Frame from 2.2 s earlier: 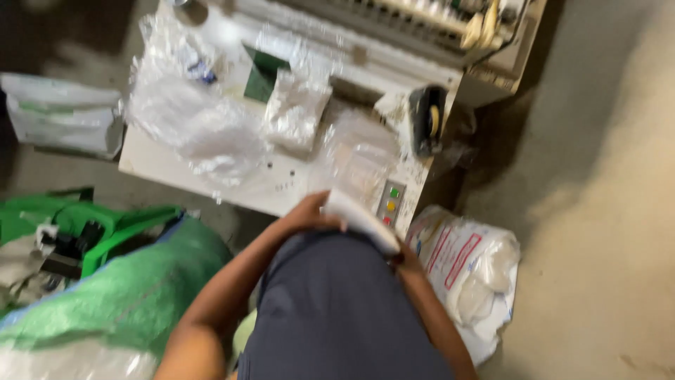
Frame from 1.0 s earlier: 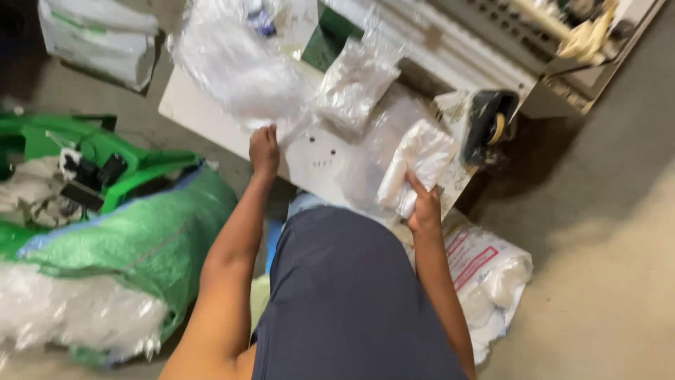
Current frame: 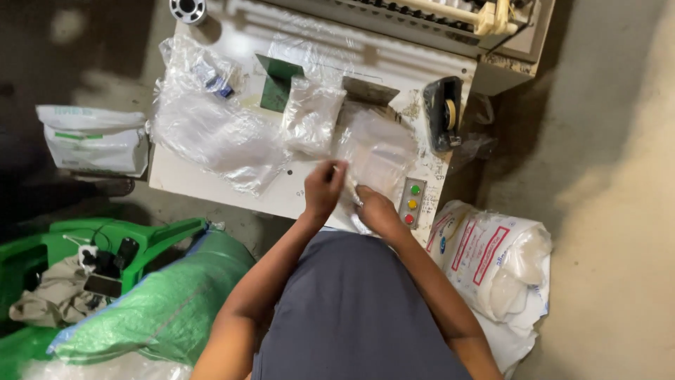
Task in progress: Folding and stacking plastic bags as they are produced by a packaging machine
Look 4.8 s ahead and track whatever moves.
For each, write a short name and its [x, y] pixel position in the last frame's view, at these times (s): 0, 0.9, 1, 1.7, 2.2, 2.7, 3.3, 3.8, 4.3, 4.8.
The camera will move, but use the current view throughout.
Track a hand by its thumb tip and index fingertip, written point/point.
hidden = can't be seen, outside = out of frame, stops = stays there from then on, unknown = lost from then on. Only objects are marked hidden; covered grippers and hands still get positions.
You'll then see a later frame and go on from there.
folded bundle of clear plastic bags: [350, 206] [364, 210] [364, 210] [380, 234] [377, 209] [375, 215] [353, 198] [360, 203] [348, 202] [383, 187]
flat stack of clear plastic bags: [377, 150] [378, 145] [380, 148] [382, 213] [385, 188] [403, 165] [355, 183] hidden hidden hidden
left hand: [344, 165]/[343, 166] [370, 160]/[339, 148] [374, 156]/[348, 152] [375, 206]/[363, 216] [366, 193]/[345, 166] [372, 203]/[353, 170] [344, 196]/[339, 177] [345, 208]/[343, 182] [326, 207]/[327, 192] [262, 156]/[261, 161]
right hand: [351, 206]/[353, 190] [397, 175]/[410, 174] [388, 159]/[415, 161] [390, 227]/[382, 223] [394, 203]/[396, 199] [402, 189]/[411, 183] [363, 206]/[370, 187] [362, 189]/[391, 189] [353, 211]/[373, 199] [350, 207]/[366, 193]

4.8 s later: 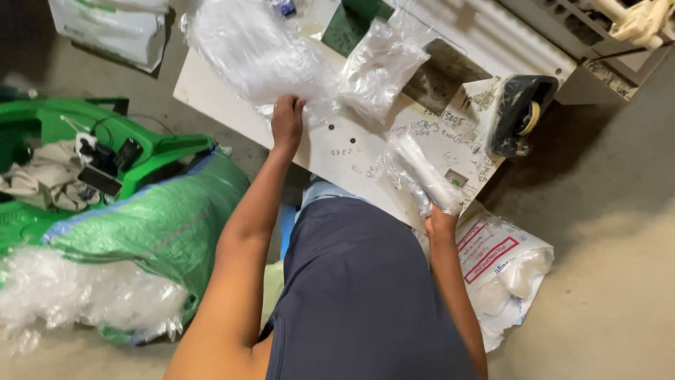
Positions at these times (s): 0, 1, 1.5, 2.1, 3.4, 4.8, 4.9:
folded bundle of clear plastic bags: [424, 174] [412, 164] [423, 182] [411, 174] [396, 171] [419, 165] [421, 169]
single clear wrapper bag: [295, 100] [367, 152] [415, 166] [413, 173] [398, 172] [424, 166] [425, 170]
left hand: [303, 98]/[298, 103] [375, 141]/[375, 146] [446, 197]/[446, 194] [444, 196]/[457, 189] [400, 158]/[400, 159] [423, 162]/[423, 161] [420, 168]/[419, 166]
right hand: [387, 187]/[404, 175] [430, 177]/[446, 168] [416, 204]/[425, 199] [449, 169]/[437, 170] [394, 178]/[415, 158] [527, 135]/[522, 151] [512, 159]/[509, 170]

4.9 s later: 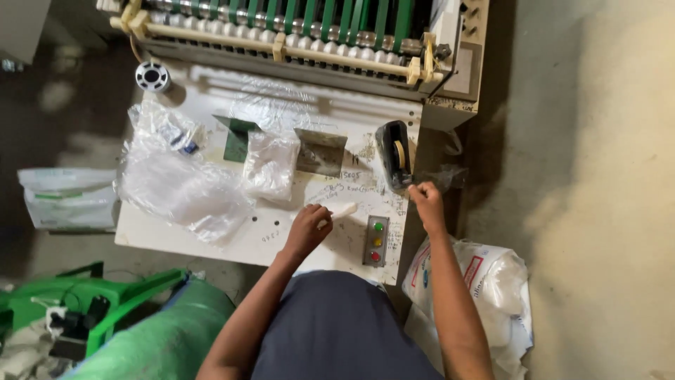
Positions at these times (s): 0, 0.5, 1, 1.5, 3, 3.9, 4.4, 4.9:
folded bundle of clear plastic bags: [335, 224] [327, 222] [305, 193] [277, 150] [525, 360] [483, 321] stops
wrapped packs of folded bags: [271, 166] [271, 166] [271, 166] [272, 167] outside [473, 339] stops
white sack with red print: [483, 287] [483, 287] [483, 287] [483, 287] [481, 280] [492, 278] [470, 280] [474, 286]
single clear wrapper bag: [335, 224] [327, 222] [303, 192] [275, 149] hidden hidden hidden hidden
left hand: [331, 224]/[327, 222] [346, 229]/[352, 229] [263, 160]/[270, 162] [272, 158]/[252, 150] [458, 308]/[460, 302] [474, 290]/[459, 279] [428, 280]/[418, 286] [446, 299]/[439, 307]
right hand: [410, 188]/[414, 197] [355, 222]/[357, 231] [312, 182]/[315, 182] [272, 163]/[286, 172] [506, 369]/[525, 362] [527, 342]/[521, 346] [510, 332]/[509, 340] [510, 340]/[507, 345]

